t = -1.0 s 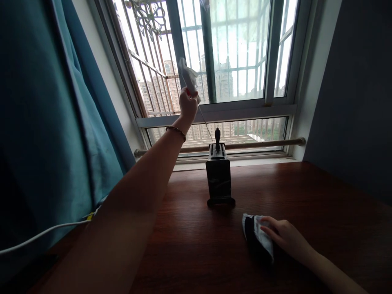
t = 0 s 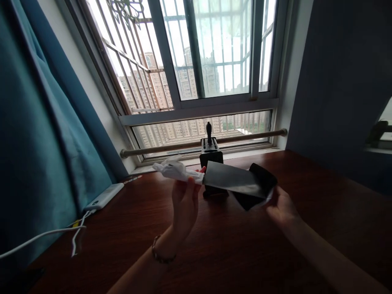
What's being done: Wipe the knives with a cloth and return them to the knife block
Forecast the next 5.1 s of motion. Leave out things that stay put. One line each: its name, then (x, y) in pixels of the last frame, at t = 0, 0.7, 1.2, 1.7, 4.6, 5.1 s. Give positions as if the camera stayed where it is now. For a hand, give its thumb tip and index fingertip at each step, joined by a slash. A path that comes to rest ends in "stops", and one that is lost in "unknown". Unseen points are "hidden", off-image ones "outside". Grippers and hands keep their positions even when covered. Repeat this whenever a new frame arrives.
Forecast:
cleaver with white-wrapped handle: (216, 176) (235, 203) (231, 216) (223, 217) (229, 224) (229, 223)
gray and black cloth: (258, 186) (266, 189) (267, 189) (244, 217) (261, 212) (261, 212)
left hand: (192, 177)/(192, 171) (211, 207)/(221, 215) (220, 234)/(223, 238) (222, 231)/(220, 241) (221, 240)/(220, 246) (220, 240)/(221, 246)
right hand: (269, 183)/(266, 179) (269, 189)/(268, 184) (270, 186)/(270, 182) (243, 237)/(232, 219) unknown

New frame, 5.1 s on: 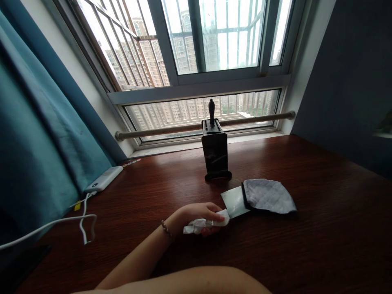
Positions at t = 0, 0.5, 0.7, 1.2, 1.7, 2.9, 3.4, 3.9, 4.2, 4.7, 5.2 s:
cleaver with white-wrapped handle: (233, 206) (232, 205) (232, 204) (228, 203) (231, 204) (232, 204) (230, 207) (229, 212) (232, 205) (234, 203) (232, 198)
gray and black cloth: (268, 196) (268, 196) (268, 190) (251, 201) (259, 198) (262, 192) (243, 199) (243, 199) (255, 187) (259, 177) (265, 176)
left hand: (224, 221)/(224, 226) (226, 224)/(223, 227) (227, 224)/(224, 227) (230, 223)/(226, 225) (230, 223)/(226, 225) (229, 229)/(225, 227) (229, 230)/(223, 229) (228, 234)/(223, 230) (228, 232)/(224, 229) (227, 230)/(223, 228) (225, 222)/(224, 223)

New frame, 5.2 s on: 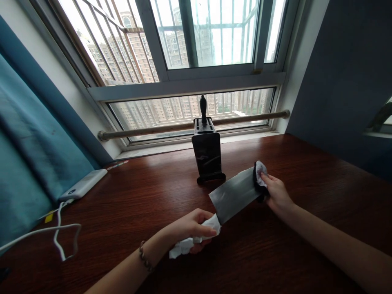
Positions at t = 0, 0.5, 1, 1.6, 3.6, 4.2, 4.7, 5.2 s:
cleaver with white-wrapped handle: (225, 204) (224, 201) (230, 192) (229, 191) (222, 207) (228, 207) (223, 212) (229, 211)
gray and black cloth: (260, 179) (278, 165) (230, 217) (233, 213) hidden (265, 189) (236, 205) (228, 209)
left hand: (217, 234)/(216, 233) (216, 232)/(217, 231) (216, 233)/(218, 234) (215, 234)/(215, 234) (191, 207)/(194, 204) (195, 210)/(200, 208) (196, 209)/(200, 210) (199, 209)/(201, 209)
right hand: (258, 173)/(257, 172) (284, 156)/(280, 160) (234, 232)/(219, 222) (233, 226)/(222, 221) unknown

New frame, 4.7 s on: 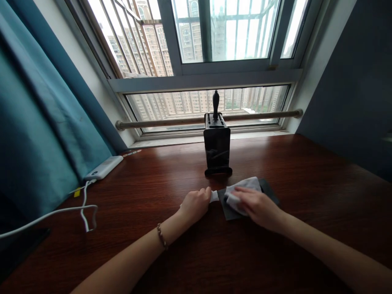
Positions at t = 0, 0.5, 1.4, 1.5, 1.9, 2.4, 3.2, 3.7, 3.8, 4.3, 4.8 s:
cleaver with white-wrapped handle: (228, 203) (234, 202) (231, 198) (230, 203) (232, 201) (232, 201) (231, 193) (232, 198) (232, 198) (232, 197) (230, 194)
gray and black cloth: (242, 196) (234, 199) (245, 210) (254, 203) (240, 198) (254, 185) (272, 177) (267, 183) (266, 182) (273, 190) (273, 186)
right hand: (245, 200)/(235, 194) (232, 206)/(221, 195) (250, 224)/(237, 220) (256, 212)/(244, 208) (234, 205)/(225, 192) (243, 188)/(241, 187) (265, 170)/(266, 176) (259, 178)/(264, 185) (260, 176)/(267, 186) (266, 188)/(262, 187) (261, 180)/(266, 186)

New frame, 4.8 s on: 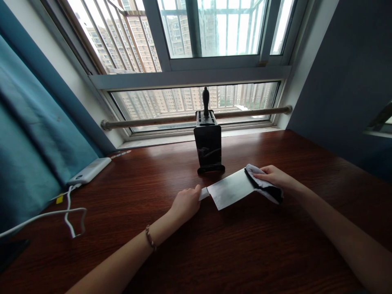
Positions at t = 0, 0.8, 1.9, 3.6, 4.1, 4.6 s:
cleaver with white-wrapped handle: (223, 192) (220, 187) (224, 184) (227, 192) (227, 196) (228, 199)
gray and black cloth: (263, 182) (253, 180) (221, 196) (282, 170) (262, 179) (256, 185)
right hand: (252, 176)/(258, 182) (250, 174)/(251, 173) (214, 196)/(216, 192) (280, 167)/(279, 164) (253, 174)/(253, 178) unknown

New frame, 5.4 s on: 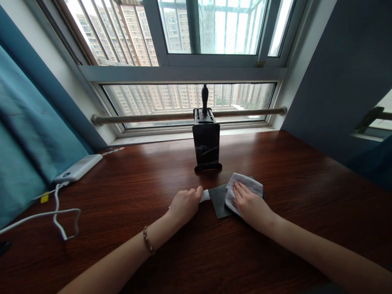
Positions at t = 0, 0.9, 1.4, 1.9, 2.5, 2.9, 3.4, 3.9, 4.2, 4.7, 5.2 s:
cleaver with white-wrapped handle: (222, 200) (229, 196) (225, 201) (225, 197) (223, 194) (223, 194) (224, 194) (223, 194) stops
gray and black cloth: (243, 192) (223, 197) (240, 190) (255, 179) (258, 175) (264, 180) (269, 181) (256, 176) (258, 177) (276, 182) (257, 174)
right hand: (235, 198)/(233, 187) (215, 205)/(210, 190) (230, 187)/(232, 188) (246, 179)/(246, 179) (249, 171)/(250, 174) (255, 177)/(255, 179) (259, 180)/(259, 181) (246, 171)/(248, 173) (249, 174)/(250, 176) (264, 178)/(263, 180) (248, 166)/(248, 171)

